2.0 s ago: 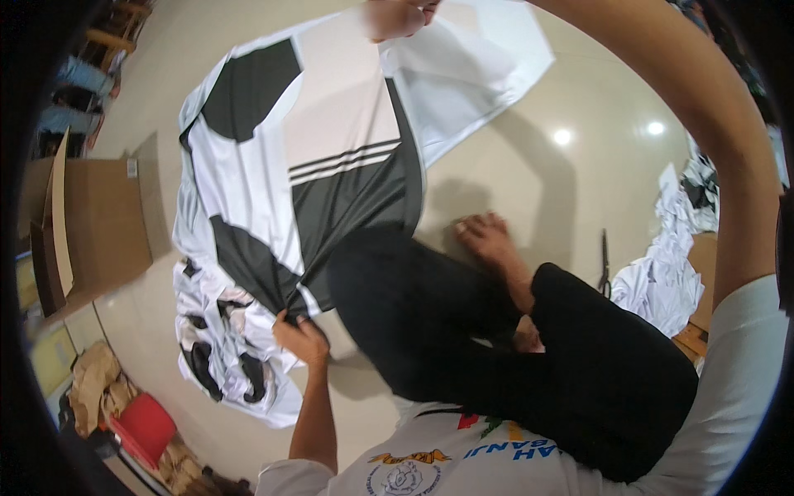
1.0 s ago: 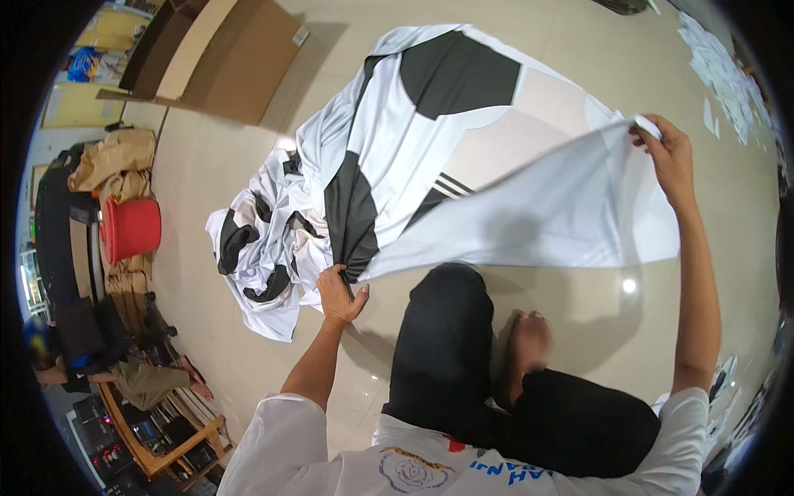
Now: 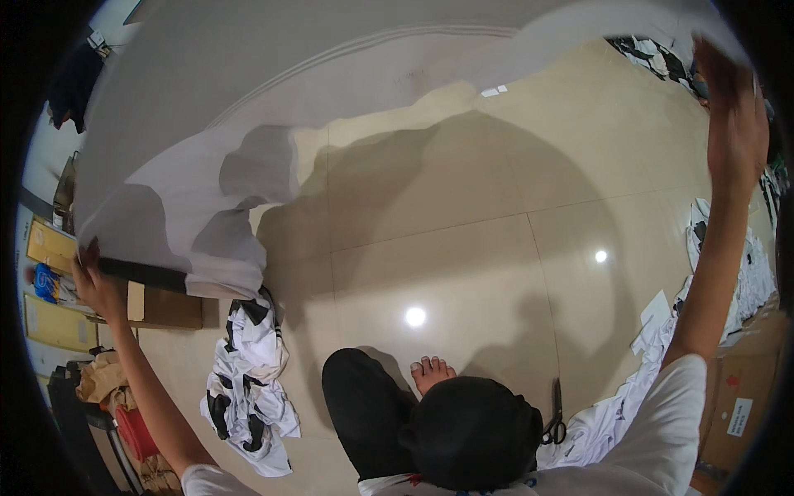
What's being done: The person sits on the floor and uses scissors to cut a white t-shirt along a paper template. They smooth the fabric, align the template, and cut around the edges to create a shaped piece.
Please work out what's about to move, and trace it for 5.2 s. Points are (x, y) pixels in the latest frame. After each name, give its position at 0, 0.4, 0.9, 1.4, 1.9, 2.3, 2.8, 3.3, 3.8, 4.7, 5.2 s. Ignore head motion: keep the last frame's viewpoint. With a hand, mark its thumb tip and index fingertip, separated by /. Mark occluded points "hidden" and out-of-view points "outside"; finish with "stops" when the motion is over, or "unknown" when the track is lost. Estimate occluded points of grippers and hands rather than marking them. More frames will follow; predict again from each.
printed t-shirt fabric panel: (335, 81) (404, 198) (388, 232) (391, 257) (397, 297) (402, 272) (404, 270) (408, 268) (402, 262) stops
left hand: (88, 258)/(84, 242) (186, 301)/(189, 285) (258, 337)/(258, 329) (241, 353)/(241, 347) (207, 352)/(208, 346) (236, 283)/(235, 281) (251, 274)/(250, 273) (329, 273)/(319, 256) (482, 321)/(474, 287) (482, 323)/(472, 290) (462, 285)/(449, 255)
right hand: (718, 64)/(708, 45) (615, 227)/(607, 218) (533, 294)/(527, 284) (550, 319)/(541, 308) (560, 334)/(557, 327) (523, 257)/(531, 262) (520, 252)/(533, 262) (525, 260)/(534, 256) (528, 275)/(538, 269) (527, 276)/(536, 271) (501, 282)/(517, 261)

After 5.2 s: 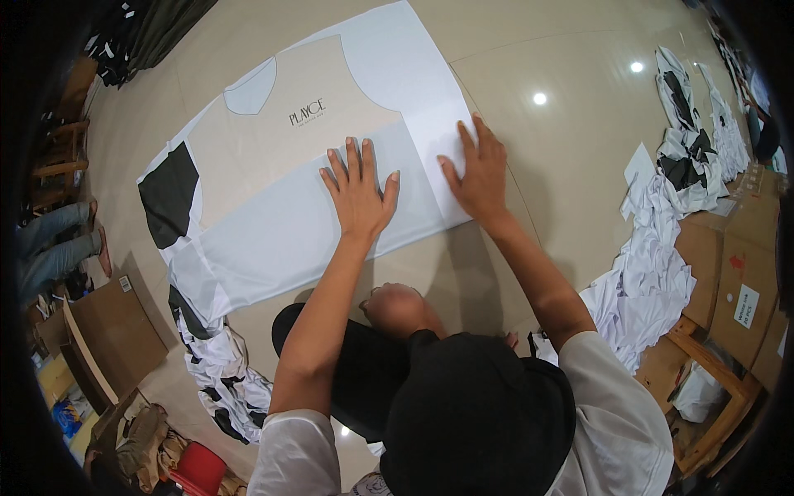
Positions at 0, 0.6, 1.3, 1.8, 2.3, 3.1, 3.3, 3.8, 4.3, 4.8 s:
black scissors: (554, 303) (554, 303) (550, 307) (549, 298) (489, 279) (463, 264) stops
left hand: (394, 175)/(364, 143) (391, 170)/(362, 139) (414, 190)/(385, 159) (418, 189)/(388, 160) (367, 165)/(334, 140) (361, 161)/(330, 138) stops
right hand: (445, 158)/(460, 126) (495, 235)/(509, 215) (545, 336)/(557, 325) (529, 320)/(536, 319) (483, 303)/(487, 313) (459, 286)/(467, 298) stops

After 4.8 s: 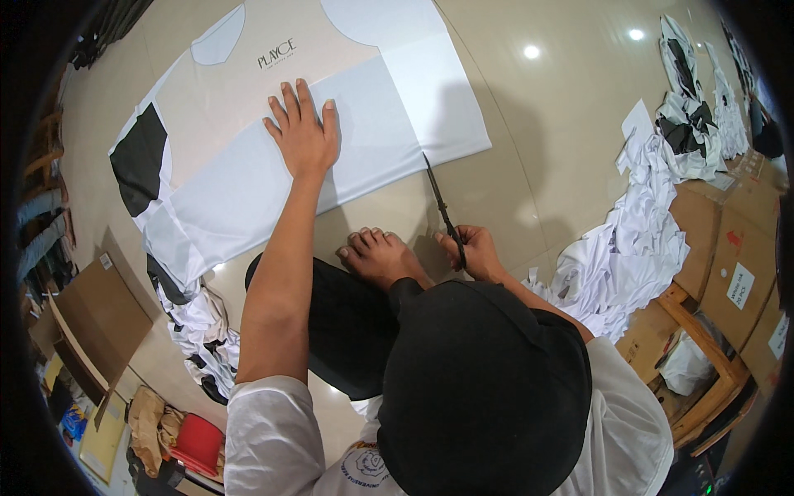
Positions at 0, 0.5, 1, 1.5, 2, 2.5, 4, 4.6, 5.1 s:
black scissors: (443, 208) (440, 192) (439, 190) (441, 190) (434, 172) (436, 175) (424, 146) (422, 142) (419, 135)
right hand: (439, 235)/(451, 250) (437, 219)/(446, 235) (437, 218)/(446, 232) (439, 219)/(448, 232) (431, 201)/(442, 216) (434, 206)/(443, 218) (420, 177)/(431, 189) (418, 172)/(430, 185) (416, 165)/(427, 176)

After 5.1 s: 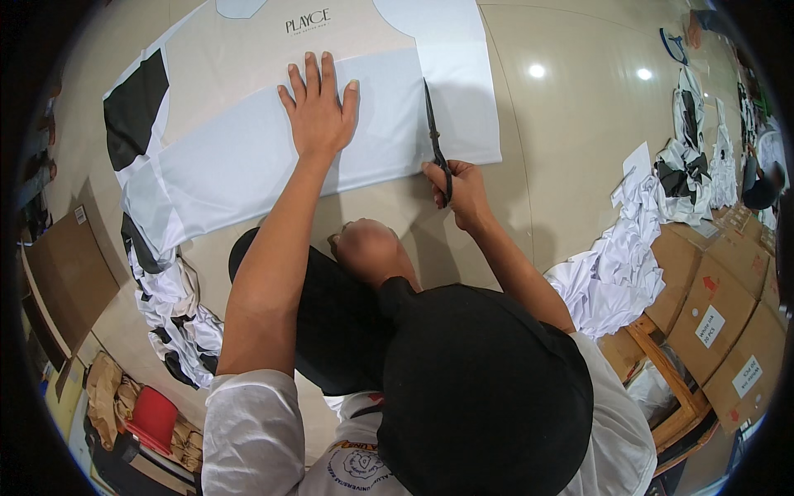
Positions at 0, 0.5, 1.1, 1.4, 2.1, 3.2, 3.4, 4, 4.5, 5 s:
black scissors: (434, 135) (432, 124) (432, 117) (431, 110) (429, 102) (427, 92) (427, 91) (426, 88) (429, 88) (465, 69)
right hand: (425, 164)/(434, 177) (423, 149)/(434, 167) (423, 142)/(433, 161) (421, 137)/(432, 154) (422, 129)/(432, 147) (419, 117)/(428, 132) (419, 120)/(429, 134) (419, 115)/(428, 132) (422, 115)/(430, 133) (477, 93)/(495, 103)

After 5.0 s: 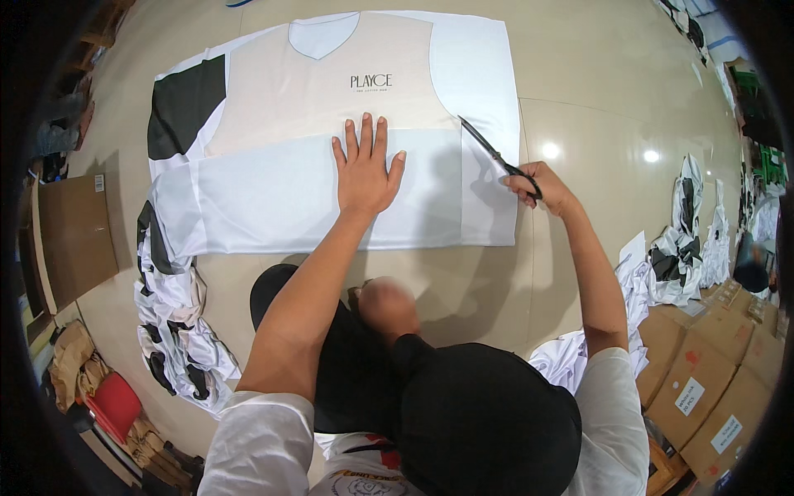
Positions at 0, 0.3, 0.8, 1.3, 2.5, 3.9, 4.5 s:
black scissors: (498, 157) (503, 147) (501, 145) (501, 146) (490, 141) (485, 146) (479, 140)
right hand: (504, 181)/(518, 192) (515, 171)/(528, 178) (517, 169)/(533, 172) (515, 171)/(531, 174) (502, 164)/(516, 173) (496, 175)/(508, 183) (484, 164)/(500, 175)

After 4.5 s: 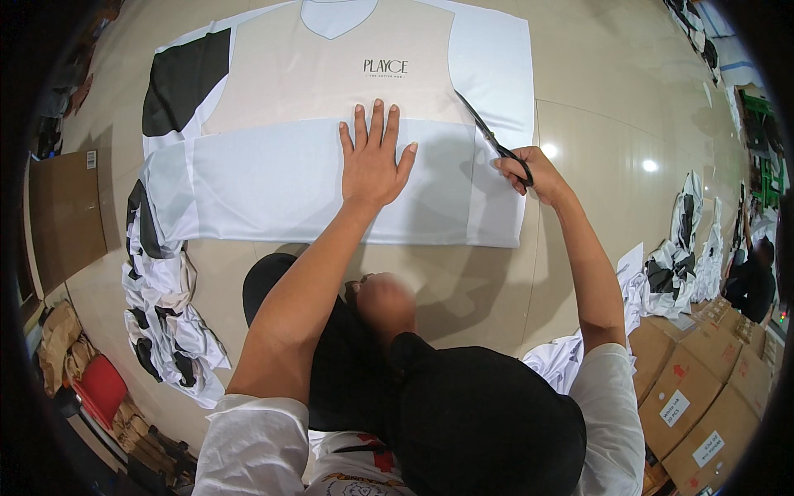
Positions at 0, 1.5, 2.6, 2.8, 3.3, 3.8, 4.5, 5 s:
black scissors: (491, 138) (479, 139) (472, 127) (471, 128) (470, 132) (464, 118) (461, 120) (457, 108)
right hand: (495, 163)/(510, 175) (479, 167)/(490, 180) (473, 157)/(483, 170) (471, 158)/(480, 170) (464, 156)/(472, 171) (459, 141)/(468, 156) (454, 143)/(461, 157) (448, 128)/(454, 144)

